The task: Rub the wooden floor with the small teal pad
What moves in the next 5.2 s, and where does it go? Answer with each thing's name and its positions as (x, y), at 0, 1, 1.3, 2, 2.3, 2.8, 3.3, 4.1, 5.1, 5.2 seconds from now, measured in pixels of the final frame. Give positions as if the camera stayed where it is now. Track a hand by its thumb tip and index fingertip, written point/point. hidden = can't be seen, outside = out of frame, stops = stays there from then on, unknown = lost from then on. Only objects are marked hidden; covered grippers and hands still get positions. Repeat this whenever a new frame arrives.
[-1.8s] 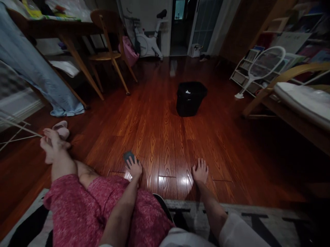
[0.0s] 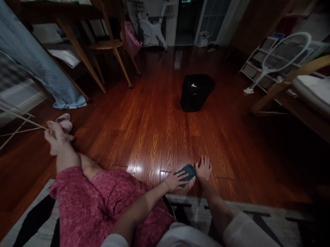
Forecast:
small teal pad: (187, 174) (174, 158) (129, 153) (169, 157) (133, 150) (148, 157) (165, 156) (160, 152) (190, 152) (181, 153)
left hand: (184, 188)/(190, 181) (174, 173)/(178, 166) (139, 155)/(136, 150) (169, 172)/(173, 163) (141, 155)/(139, 149) (156, 173)/(153, 159) (166, 173)/(170, 161) (147, 171)/(146, 156) (150, 175)/(150, 163) (151, 176)/(152, 164)
right hand: (198, 163)/(202, 155) (198, 163)/(202, 156) (199, 163)/(203, 156) (198, 163)/(202, 156) (199, 163)/(203, 156) (199, 162)/(203, 156) (199, 162)/(202, 156) (160, 163)/(156, 156) (180, 157)/(186, 151) (174, 160)/(179, 152)

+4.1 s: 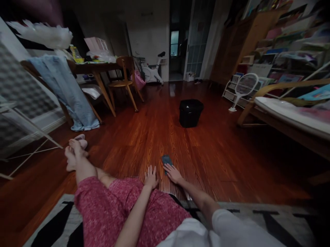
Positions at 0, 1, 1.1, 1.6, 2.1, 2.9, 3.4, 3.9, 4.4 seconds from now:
small teal pad: (167, 163) (194, 161) (186, 164) (213, 155) (160, 140) (197, 146) (191, 167) (196, 165) (185, 170)
left hand: (157, 180)/(155, 167) (160, 184)/(159, 173) (161, 185)/(161, 174) (161, 181)/(160, 169) (162, 182)/(163, 170) (166, 179)/(164, 171) (163, 182)/(162, 170) (162, 186)/(160, 173) (160, 185)/(159, 174)
right hand: (168, 173)/(163, 167) (185, 167)/(190, 161) (181, 170)/(184, 163) (202, 153)/(209, 152) (156, 146)/(159, 140) (191, 147)/(196, 144) (184, 173)/(188, 164) (191, 170)/(190, 163) (180, 178)/(180, 167)

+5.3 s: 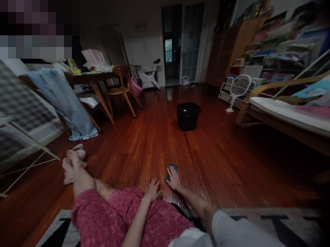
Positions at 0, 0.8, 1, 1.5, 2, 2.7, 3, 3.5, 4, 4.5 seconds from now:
small teal pad: (172, 172) (169, 171) (173, 186) (169, 171) (176, 187) (184, 190) (185, 170) (187, 190) (181, 168) (203, 179)
right hand: (167, 180)/(166, 168) (164, 181)/(163, 169) (169, 199)/(166, 186) (165, 180)/(164, 169) (173, 198)/(170, 185) (181, 204)/(178, 188) (180, 176)/(181, 166) (183, 204)/(181, 189) (175, 175)/(176, 166) (196, 186)/(196, 175)

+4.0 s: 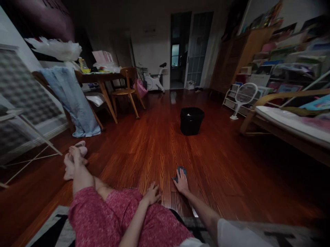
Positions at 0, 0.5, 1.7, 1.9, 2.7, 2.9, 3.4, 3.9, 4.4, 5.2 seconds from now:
small teal pad: (181, 174) (203, 187) (184, 175) (184, 194) (177, 183) (182, 194) (176, 174) (180, 192) (173, 181) (163, 179)
right hand: (174, 180)/(176, 170) (196, 194)/(196, 182) (177, 180)/(180, 170) (178, 206)/(177, 191) (173, 194)/(172, 181) (177, 209)/(175, 193) (170, 182)/(171, 171) (177, 205)/(175, 190) (167, 192)/(167, 179) (158, 191)/(158, 178)

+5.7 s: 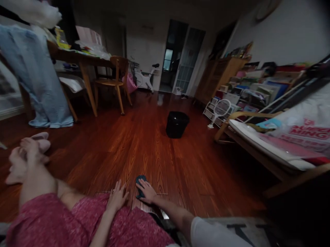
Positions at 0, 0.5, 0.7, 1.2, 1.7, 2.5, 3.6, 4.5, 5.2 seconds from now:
small teal pad: (141, 185) (135, 191) (134, 185) (122, 175) (125, 166) (150, 185) (160, 175) (170, 178) (163, 172)
left hand: (125, 192)/(125, 183) (128, 193)/(128, 185) (130, 194)/(130, 185) (123, 189)/(121, 179) (125, 190)/(124, 180) (126, 192)/(126, 182) (138, 196)/(137, 185) stops
right hand: (137, 200)/(135, 184) (132, 213)/(129, 194) (133, 203)/(129, 187) (118, 192)/(117, 179) (121, 177)/(120, 166) (146, 196)/(144, 184) (152, 180)/(155, 171) (162, 182)/(166, 173) (156, 177)/(159, 169)

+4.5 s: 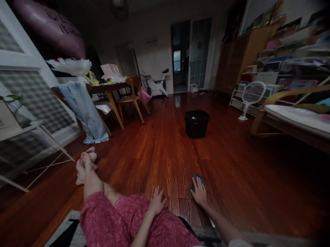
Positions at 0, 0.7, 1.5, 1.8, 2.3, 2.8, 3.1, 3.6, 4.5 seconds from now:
small teal pad: (197, 183) (189, 177) (183, 180) (184, 189) (182, 184) (184, 199) (180, 193) (178, 195) (187, 197)
right hand: (190, 187)/(192, 177) (182, 182)/(184, 173) (178, 189)/(178, 178) (179, 200)/(177, 187) (178, 196)/(176, 183) (180, 217)/(178, 200) (176, 207)/(174, 192) (175, 212)/(173, 196) (184, 215)/(182, 197)

